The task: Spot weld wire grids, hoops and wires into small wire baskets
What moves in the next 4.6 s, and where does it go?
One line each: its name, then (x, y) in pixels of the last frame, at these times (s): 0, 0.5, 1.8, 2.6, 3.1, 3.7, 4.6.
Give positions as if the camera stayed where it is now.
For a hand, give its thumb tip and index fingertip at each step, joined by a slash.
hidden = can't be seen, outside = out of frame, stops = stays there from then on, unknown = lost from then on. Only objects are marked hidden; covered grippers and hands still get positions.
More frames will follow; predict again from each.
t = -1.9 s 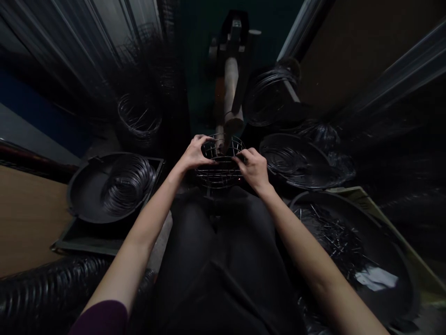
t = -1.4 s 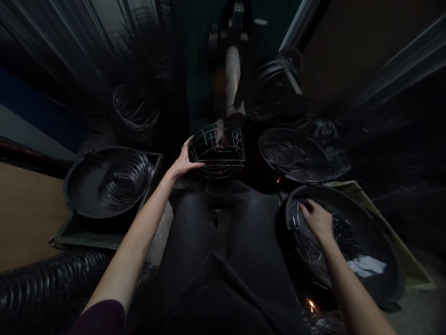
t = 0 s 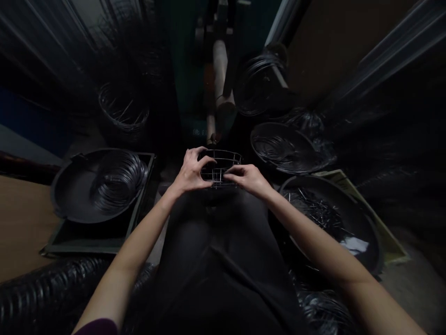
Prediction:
round wire basket: (220, 169) (220, 166) (212, 153) (211, 148) (212, 164) (219, 166) (217, 159)
short wire piece: (223, 174) (220, 163) hidden hidden hidden hidden hidden
short wire piece: hidden hidden hidden hidden (256, 188) (220, 165) (222, 151)
left hand: (214, 181)/(215, 162) (214, 177)/(211, 155) (211, 152)/(207, 131) (195, 162)/(177, 137) (206, 176)/(204, 154) (211, 177)/(211, 155) (211, 163)/(209, 141)
right hand: (225, 176)/(225, 178) (221, 173)/(216, 164) (227, 147)/(226, 146) (296, 243)/(303, 248) (256, 194)/(251, 188) (223, 174)/(217, 168) (229, 157)/(225, 155)

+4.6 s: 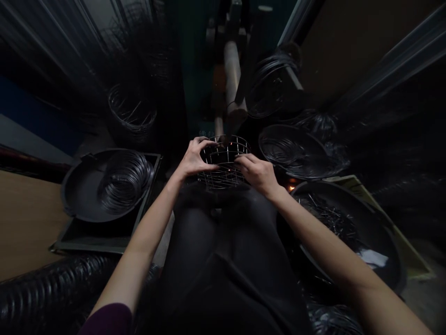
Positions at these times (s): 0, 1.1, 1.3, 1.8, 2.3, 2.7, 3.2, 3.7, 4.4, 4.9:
round wire basket: (224, 163) (217, 150) (215, 155) (219, 170) (225, 171) (227, 172) (225, 164) (222, 162) (219, 154) (218, 152)
short wire piece: hidden hidden hidden (246, 188) (225, 188) (225, 169) (226, 160) (226, 155) hidden hidden
left hand: (218, 168)/(216, 144) (203, 171)/(187, 140) (199, 170)/(179, 141) (208, 183)/(209, 155) (212, 184)/(216, 162) (215, 182)/(218, 161) (214, 174)/(218, 151) (214, 171)/(216, 147) (214, 154)/(214, 131) (205, 164)/(192, 139)
right hand: (236, 162)/(232, 160) (303, 247)/(306, 251) (315, 251)/(313, 251) (251, 195)/(241, 182) (228, 192)/(221, 186) (230, 181)/(222, 171) (232, 171)/(224, 166) (227, 167)/(224, 162) (235, 146)/(234, 146) (299, 218)/(303, 222)

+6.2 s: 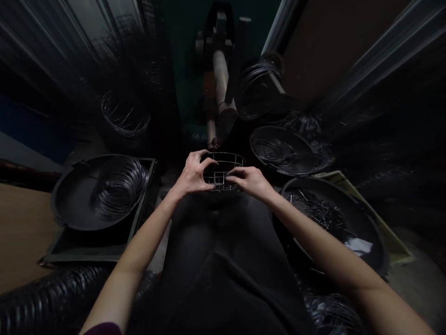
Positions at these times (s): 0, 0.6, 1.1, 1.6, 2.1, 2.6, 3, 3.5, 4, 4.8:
round wire basket: (222, 171) (221, 169) (218, 163) (215, 160) (213, 152) (211, 154) (206, 157) (218, 174) (219, 167) (216, 161)
short wire piece: (225, 177) (222, 167) (220, 158) hidden hidden hidden hidden hidden hidden hidden
short wire piece: hidden hidden hidden hidden hidden hidden hidden (224, 178) (222, 165) (222, 150)
left hand: (214, 185)/(216, 165) (215, 179)/(214, 158) (215, 170)/(212, 149) (212, 161)/(210, 141) (213, 151)/(208, 132) (196, 171)/(184, 144) (195, 169)/(176, 142) (211, 185)/(214, 165) (211, 176)/(213, 154) (211, 164)/(210, 143)
right hand: (226, 180)/(225, 181) (227, 177)/(219, 173) (224, 166)/(219, 164) (228, 157)/(228, 156) (227, 146)/(228, 144) (295, 241)/(298, 245) (311, 230)/(309, 230) (223, 179)/(223, 178) (224, 173)/(220, 171) (229, 159)/(227, 158)

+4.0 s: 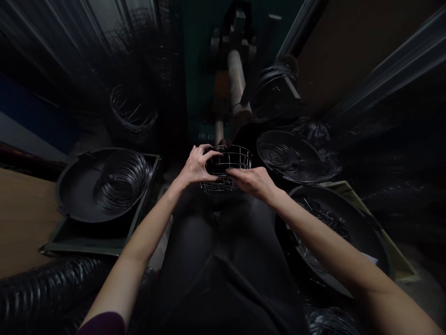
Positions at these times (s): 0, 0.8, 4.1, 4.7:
round wire grid basket frame: hidden hidden (217, 230) (223, 215)
short wire piece: (229, 167) (230, 152) hidden hidden
left hand: (217, 177)/(220, 155) (218, 165)/(218, 143) (178, 229)/(176, 217) (204, 194)/(205, 192)
right hand: (231, 176)/(227, 173) (237, 161)/(235, 160) (250, 202)/(249, 201) (281, 75)/(278, 79)

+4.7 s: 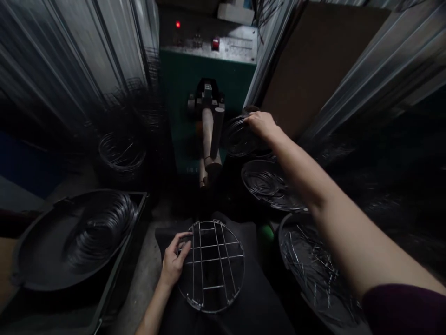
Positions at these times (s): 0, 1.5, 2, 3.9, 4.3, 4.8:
wire hoop: (242, 133) (215, 266) (217, 271) (213, 271) (216, 270) (215, 268)
wire hoop: hidden hidden hidden hidden (187, 226) (215, 266)
left hand: (188, 243)/(190, 238) (192, 259)/(184, 242) (196, 265)/(188, 243) (27, 267)/(24, 263) (162, 229)/(165, 223) (195, 234)/(199, 228)
right hand: (246, 124)/(245, 127) (238, 261)/(238, 236) (240, 278)/(249, 249) (258, 232)/(257, 225) outside (254, 272)/(249, 257)

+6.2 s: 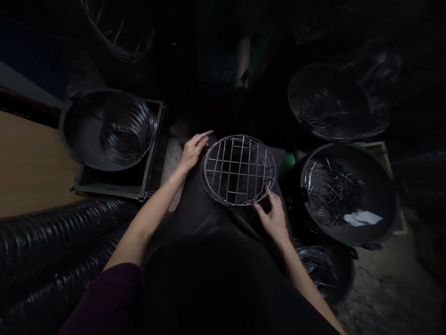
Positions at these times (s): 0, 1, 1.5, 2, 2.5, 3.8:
round wire grid basket frame: (238, 170) (237, 167) (240, 164) (223, 164) (245, 127) (245, 109)
wire hoop: (238, 172) (237, 169) (240, 166) (223, 165) (244, 130) (246, 109)
wire hoop: (238, 171) (238, 167) (240, 165) (230, 164) (261, 115) (252, 90)
short wire piece: hidden hidden hidden hidden (313, 178) (250, 103)
left hand: (208, 133)/(213, 129) (220, 141)/(225, 134) (222, 141)/(225, 135) (218, 126)/(222, 119) (237, 154)/(244, 98) (232, 122)/(242, 80)
right hand: (254, 196)/(264, 182) (266, 177)/(269, 164) (242, 203)/(264, 184) (308, 184)/(302, 180) (313, 181)/(315, 182) (252, 119)/(241, 113)

